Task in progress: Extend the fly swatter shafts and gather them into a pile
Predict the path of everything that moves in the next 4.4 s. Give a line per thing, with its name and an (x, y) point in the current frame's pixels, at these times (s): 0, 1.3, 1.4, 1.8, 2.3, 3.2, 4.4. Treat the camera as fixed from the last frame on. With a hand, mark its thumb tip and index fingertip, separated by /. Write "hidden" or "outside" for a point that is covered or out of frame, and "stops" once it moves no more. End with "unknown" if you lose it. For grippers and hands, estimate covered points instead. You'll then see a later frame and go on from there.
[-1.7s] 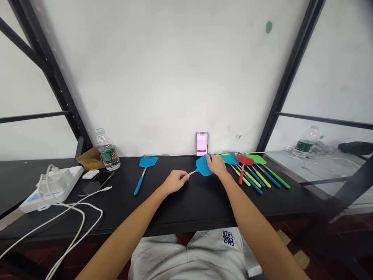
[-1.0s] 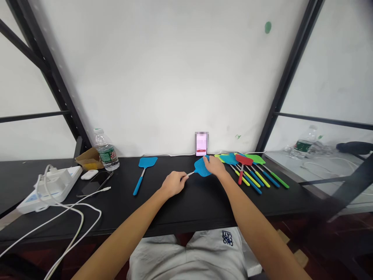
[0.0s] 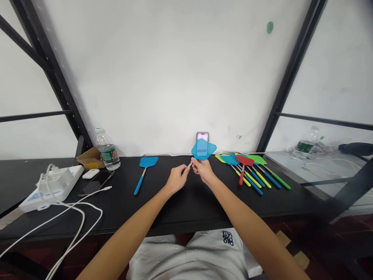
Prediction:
blue fly swatter: (194, 160) (205, 158) (206, 159) (210, 160) (206, 160) (205, 161) (192, 163)
left hand: (189, 168)/(189, 175) (190, 172)/(187, 179) (190, 173)/(187, 180) (188, 174)/(184, 180) (187, 173)/(183, 180) stops
right hand: (192, 158)/(193, 164) (207, 150)/(208, 156) (211, 149)/(211, 155) (220, 149)/(220, 154) (212, 151)/(212, 156) (223, 150)/(223, 157) (197, 158)/(200, 164)

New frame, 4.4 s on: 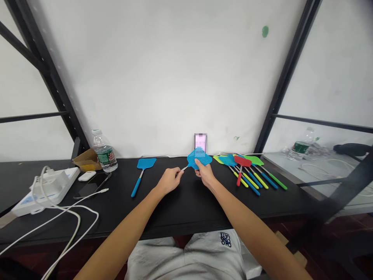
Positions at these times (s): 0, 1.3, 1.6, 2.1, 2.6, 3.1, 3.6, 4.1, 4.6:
blue fly swatter: (189, 165) (153, 168) (151, 171) stops
red fly swatter head: (243, 162) (243, 162) (242, 161) (238, 154) (213, 140) (201, 150) (203, 154) (206, 154) (220, 151)
telescopic metal swatter shaft: (241, 169) hidden hidden (239, 165) (205, 160) (190, 167) (190, 168) (193, 167) (198, 167)
red swatter handle grip: (239, 180) (239, 180) (238, 181) (239, 179) (199, 179) (181, 178) (182, 179) (183, 178) (179, 180)
left hand: (183, 172)/(180, 179) (152, 175)/(149, 173) (150, 176)/(149, 174) (149, 175)/(147, 173) (189, 173)/(187, 170) (188, 175)/(186, 178) (187, 174)/(186, 177) (192, 173)/(190, 179) (190, 177)/(186, 183)
right hand: (194, 160)/(198, 165) (236, 171)/(243, 170) (237, 171)/(242, 170) (238, 167)/(241, 169) (201, 161)/(205, 166) (200, 157)/(198, 164) (195, 163)/(194, 167) (196, 161)/(198, 167) (210, 155)/(213, 160)

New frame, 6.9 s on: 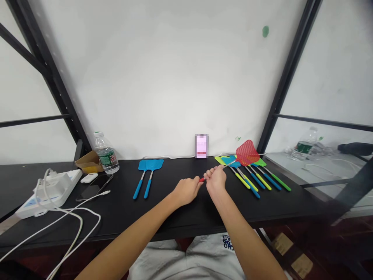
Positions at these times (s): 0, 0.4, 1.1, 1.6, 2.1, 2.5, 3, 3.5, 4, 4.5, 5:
red fly swatter head: (247, 153) (241, 150) (226, 142) (230, 146) (233, 153) (220, 155) (204, 160) (221, 156) (202, 169) (201, 172) (200, 174)
telescopic metal swatter shaft: (223, 167) (220, 166) (209, 170) (201, 166) (203, 167) (195, 171) (179, 189) (179, 189) (180, 192) (180, 188) (192, 177)
red swatter handle grip: (198, 181) (199, 182) (182, 176) hidden hidden hidden hidden hidden (188, 179) stops
left hand: (202, 183)/(197, 185) (204, 176)/(196, 188) (185, 178)/(180, 179) (193, 175)/(191, 181) (191, 176)/(188, 182) (192, 174)/(188, 181) (196, 171)/(192, 179) (191, 171)/(189, 178) (191, 174)/(190, 181) (187, 170)/(186, 177) (183, 164)/(184, 169)
right hand: (221, 162)/(217, 168) (224, 157)/(217, 167) (215, 153)/(211, 163) (210, 154)/(205, 162) (227, 151)/(222, 158) (213, 155)/(210, 164) (196, 164)/(197, 171) (214, 157)/(216, 163) (205, 172)/(211, 175) (207, 173)/(211, 173) (188, 181)/(196, 184)

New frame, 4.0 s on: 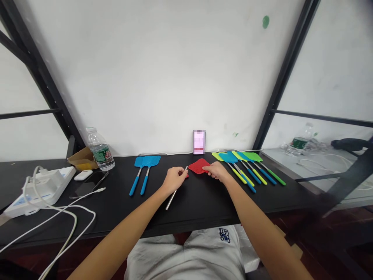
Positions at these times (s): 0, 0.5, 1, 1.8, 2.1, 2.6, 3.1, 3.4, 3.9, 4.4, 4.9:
telescopic metal swatter shaft: (177, 188) (177, 184) (189, 174) (193, 177) (196, 168) (202, 161) (199, 161) (197, 163) (192, 166) (190, 161) (188, 161)
red swatter handle grip: (186, 177) (186, 177) (186, 177) (179, 173) (181, 170) (181, 173) (182, 173) (181, 175) (181, 176) (179, 174) (178, 173)
left hand: (188, 170)/(187, 178) (184, 166)/(182, 173) (180, 160)/(180, 165) (179, 173)/(176, 174) (182, 170)/(181, 173) (185, 173)/(185, 174) (186, 172)/(186, 174) (188, 174)/(184, 177) (188, 174)/(182, 181) (186, 168)/(182, 178) (185, 169)/(185, 173)
right hand: (202, 168)/(208, 171) (204, 169)/(209, 169) (185, 177)/(192, 181) (191, 178)/(196, 182) (194, 165)/(198, 172) (200, 159)/(201, 162) (198, 157)/(197, 163) (208, 153)/(205, 160) (199, 158)/(197, 165) (199, 157)/(198, 161) (194, 174)/(206, 166)

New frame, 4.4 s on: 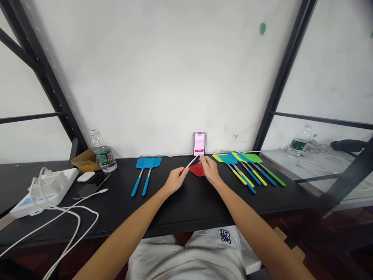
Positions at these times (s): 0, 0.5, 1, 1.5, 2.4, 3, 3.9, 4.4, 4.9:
red fly swatter head: (198, 170) (198, 167) (211, 151) (213, 148) (211, 150) (208, 152) (207, 152) (208, 150) (210, 150)
red swatter handle grip: (181, 173) (180, 173) (181, 174) (181, 174) (181, 175) (181, 175) (181, 175) (183, 178) (182, 183)
right hand: (201, 158)/(199, 162) (195, 175)/(207, 167) (211, 153)/(212, 157) (209, 152)/(208, 155) (208, 156)/(208, 160) (205, 159)/(206, 163) (204, 160)/(205, 165) (197, 160)/(194, 164) (200, 157)/(199, 161)

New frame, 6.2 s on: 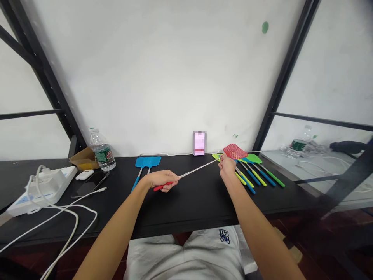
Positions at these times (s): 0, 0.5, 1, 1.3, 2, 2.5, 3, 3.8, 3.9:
red fly swatter head: (234, 152) (238, 152) (227, 152) (222, 153) (207, 150) (204, 159) (201, 166) (169, 150) (166, 149)
telescopic metal swatter shaft: (200, 168) (200, 167) (197, 166) (195, 167) (193, 166) (187, 169) (187, 173) (164, 161) (162, 160)
red swatter handle grip: (165, 185) (164, 182) (171, 180) (172, 180) (182, 177) (172, 177) (172, 179) (157, 180) (156, 181)
left hand: (181, 178)/(173, 186) (180, 176)/(172, 183) (186, 176)/(178, 182) (186, 175)/(179, 182) (193, 170)/(188, 179) (185, 172)/(176, 180) (185, 176)/(172, 182) unknown
right hand: (223, 151)/(222, 157) (226, 151)/(223, 157) (213, 154)/(211, 158) (207, 156)/(206, 160) (194, 162)/(192, 167) (218, 150)/(216, 154) (204, 158)/(206, 165) (228, 166)/(231, 164) (229, 166)/(233, 164)

